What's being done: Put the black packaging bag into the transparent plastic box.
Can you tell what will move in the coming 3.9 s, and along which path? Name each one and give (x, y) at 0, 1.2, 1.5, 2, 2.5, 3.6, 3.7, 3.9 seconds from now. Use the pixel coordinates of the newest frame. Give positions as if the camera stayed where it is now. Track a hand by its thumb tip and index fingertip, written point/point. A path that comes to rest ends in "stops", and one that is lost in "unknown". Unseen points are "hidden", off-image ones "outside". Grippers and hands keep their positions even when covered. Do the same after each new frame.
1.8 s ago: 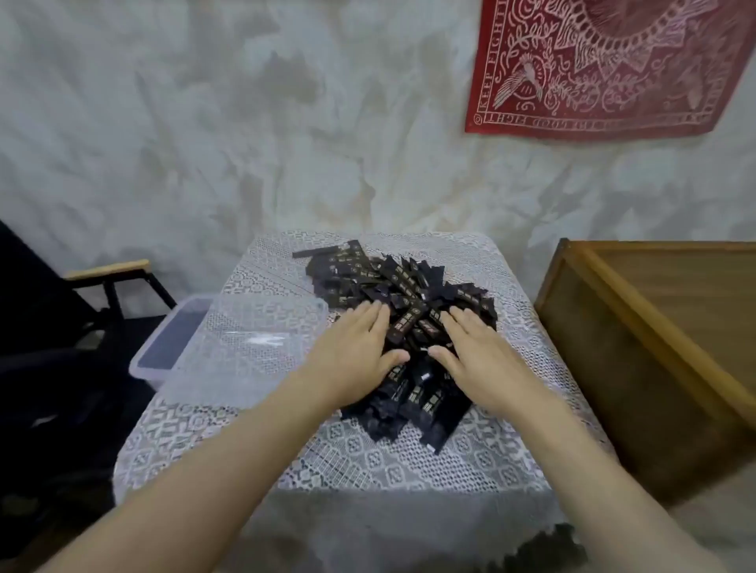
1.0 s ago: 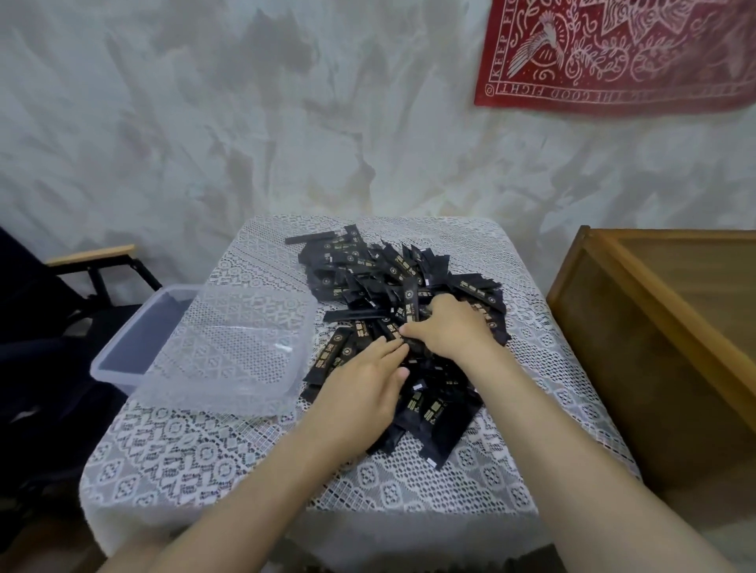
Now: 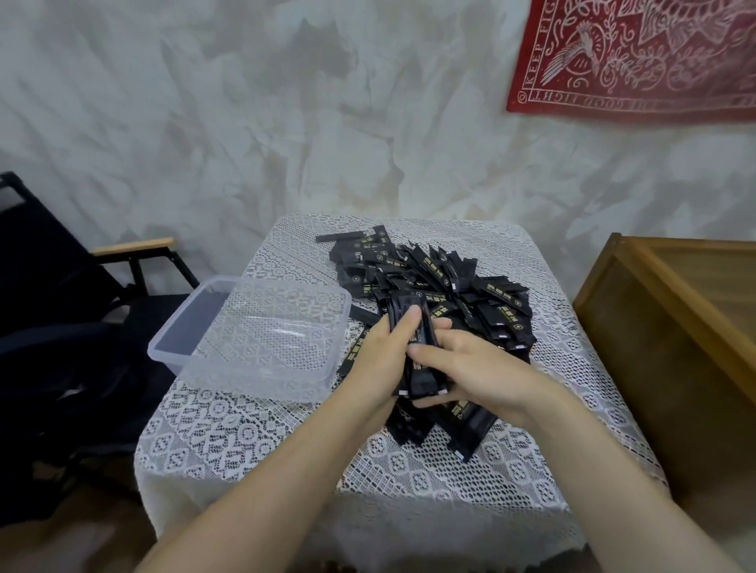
transparent plastic box: (257, 337) (257, 337) (257, 337) (304, 349) (308, 349) stops
bunch of black sachets: (417, 345) (276, 318) (289, 322) (243, 343) (233, 350) (233, 353) (236, 354) (238, 357)
left hand: (415, 307)/(432, 317) (249, 281)/(257, 273) (205, 320)/(190, 289) (236, 353)/(212, 315) (219, 348)/(220, 314) (208, 348)/(228, 321) (208, 351)/(227, 324) (210, 354)/(229, 327)
right hand: (405, 346)/(390, 349) (270, 313)/(255, 318) (288, 321)/(291, 331) (248, 351)/(244, 357) (267, 353)/(246, 356) (253, 359)/(244, 363) (253, 358)/(247, 362) (253, 361)/(253, 363)

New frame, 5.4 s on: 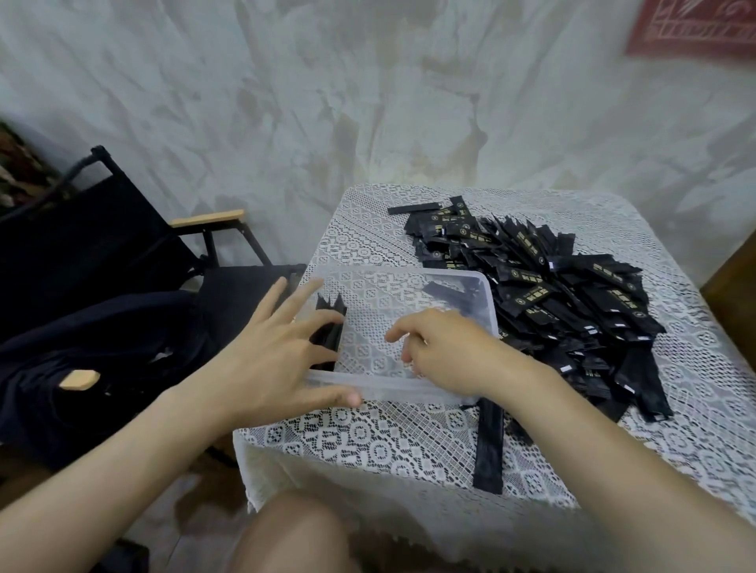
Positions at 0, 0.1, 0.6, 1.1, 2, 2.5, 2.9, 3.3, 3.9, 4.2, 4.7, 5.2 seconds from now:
bunch of black sachets: hidden hidden hidden hidden (533, 305) (518, 305) (510, 309) (524, 289) (393, 313) (370, 327) (373, 328) (367, 334)
left hand: (363, 395)/(342, 359) (359, 392)/(334, 369) (357, 392)/(329, 378) (365, 391)/(339, 373) (351, 336)/(341, 372) (348, 336)/(339, 370) (346, 339)/(338, 371) (345, 337)/(339, 368) (356, 331)/(346, 365) (355, 332)/(344, 365) (354, 333)/(353, 358) (355, 333)/(353, 355)
right hand: (409, 332)/(382, 334) (410, 330)/(382, 333) (538, 361)/(537, 373) (555, 329)/(571, 337) (519, 291)/(519, 280) (516, 309)/(526, 298) (485, 320)/(523, 323) (519, 290)/(523, 307) (385, 307)/(396, 316) (383, 327)/(383, 329) (383, 324)/(395, 340) (372, 333)/(376, 339)

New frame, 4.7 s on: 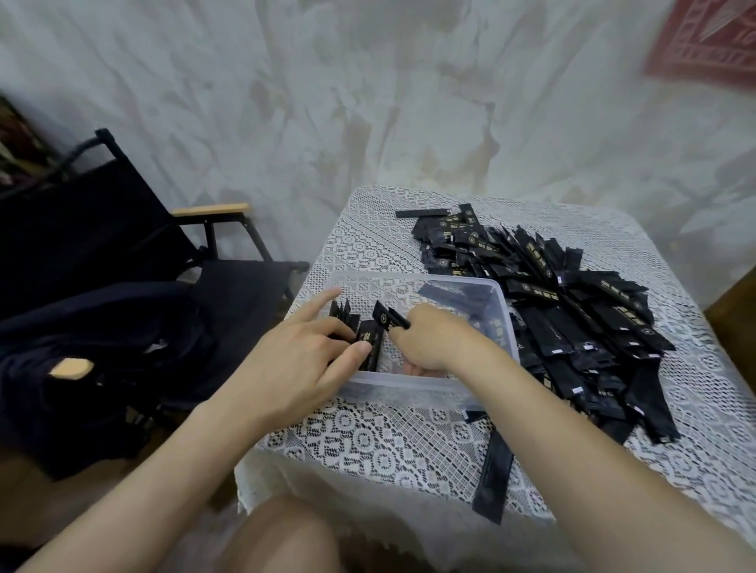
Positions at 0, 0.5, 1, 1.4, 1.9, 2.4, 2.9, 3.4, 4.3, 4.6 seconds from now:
bunch of black sachets: (380, 332) (374, 338) (372, 336) (371, 338) (365, 332) (365, 331) (366, 329) (368, 330) (360, 330) (360, 329)
left hand: (366, 337)/(359, 362) (367, 338)/(360, 359) (367, 337)/(360, 360) (365, 337)/(353, 367) (364, 335)/(356, 359) (360, 337)/(354, 343) (368, 334)/(361, 348) (366, 334)/(360, 356) (366, 335)/(353, 367) (366, 334)/(367, 351)
right hand: (390, 329)/(402, 345) (379, 338)/(384, 344) (381, 331)/(391, 341) (382, 340)/(387, 357) (385, 327)/(379, 335) (372, 329)/(372, 336) (366, 340)/(374, 340) (374, 328)/(370, 336) (383, 331)/(369, 333) (393, 328)/(374, 328)

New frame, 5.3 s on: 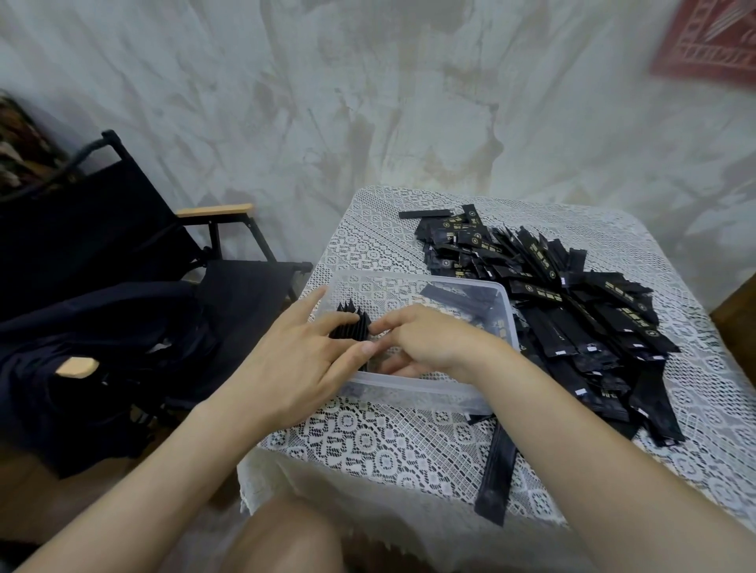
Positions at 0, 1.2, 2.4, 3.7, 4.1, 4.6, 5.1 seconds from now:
bunch of black sachets: (360, 330) (365, 331) (371, 330) (377, 330) (372, 328) stops
bunch of black sachets: hidden hidden (556, 332) (543, 332) (528, 272) (391, 327) (387, 335)
left hand: (371, 339)/(373, 351) (391, 391)/(367, 364) (395, 391)/(370, 372) (401, 384)/(371, 373) (400, 385)/(368, 371) (401, 389)/(383, 357) (401, 384)/(390, 336)
right hand: (392, 336)/(370, 327) (399, 342)/(374, 334) (571, 278)/(555, 281) (530, 332)/(558, 341) (518, 269)/(531, 283) (386, 346)/(405, 345) (401, 336)/(393, 340)

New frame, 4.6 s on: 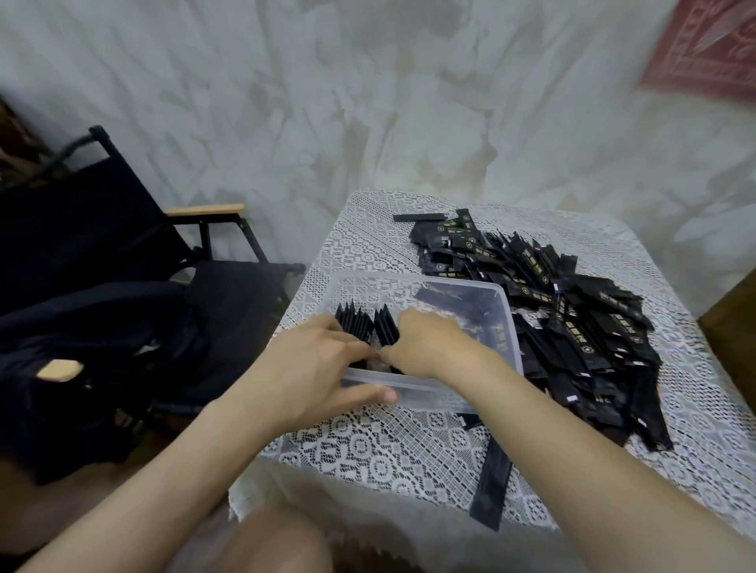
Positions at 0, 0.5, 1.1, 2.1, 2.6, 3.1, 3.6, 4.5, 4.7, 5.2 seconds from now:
bunch of black sachets: (363, 331) (364, 333) (363, 332) (364, 333) (364, 334) (372, 336) stops
single black sachet: (494, 475) (494, 475) (494, 475) (494, 475) (494, 475) (494, 475) (494, 475) (494, 475) (494, 475) (509, 466)
left hand: (397, 394)/(378, 361) (397, 390)/(386, 340) (397, 390)/(386, 348) (395, 387)/(385, 360) (400, 389)/(386, 358) (403, 374)/(388, 358) stops
right hand: (381, 351)/(400, 350) (396, 340)/(388, 344) (389, 349)/(387, 330) (377, 335)/(380, 314) (390, 336)/(380, 314) (547, 284)/(530, 283) (512, 336)/(555, 346) (539, 348)/(557, 319) (547, 368)/(559, 365) (518, 415)/(537, 430)

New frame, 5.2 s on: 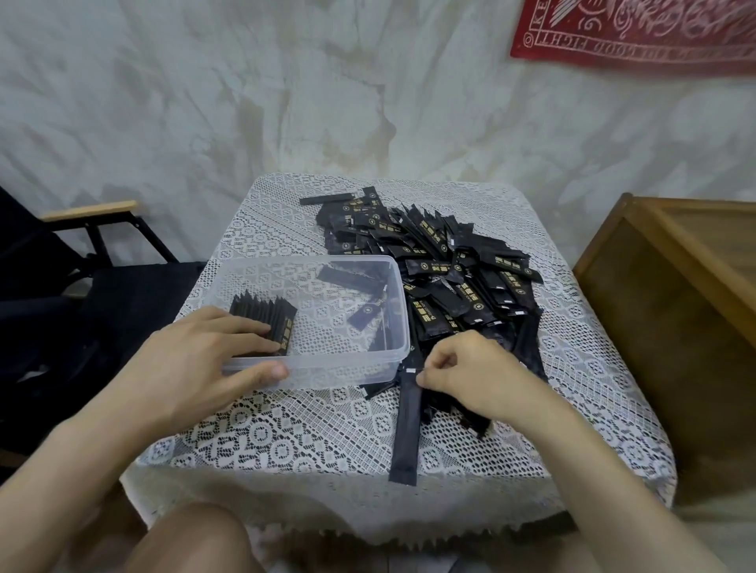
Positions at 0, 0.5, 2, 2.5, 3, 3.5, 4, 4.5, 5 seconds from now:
single black sachet: (406, 425) (424, 322) hidden hidden hidden hidden hidden hidden hidden
bunch of black sachets: hidden hidden (444, 334) (438, 331) (439, 336) (409, 267) (302, 325) (302, 328) (288, 325)
right hand: (412, 376)/(429, 387) (420, 283)/(431, 294) (429, 307)/(465, 323) (418, 316)/(450, 324) (424, 319)/(444, 334) (393, 239)/(410, 277) (297, 324)/(324, 331) (298, 332)/(317, 341) (291, 327)/(304, 337)

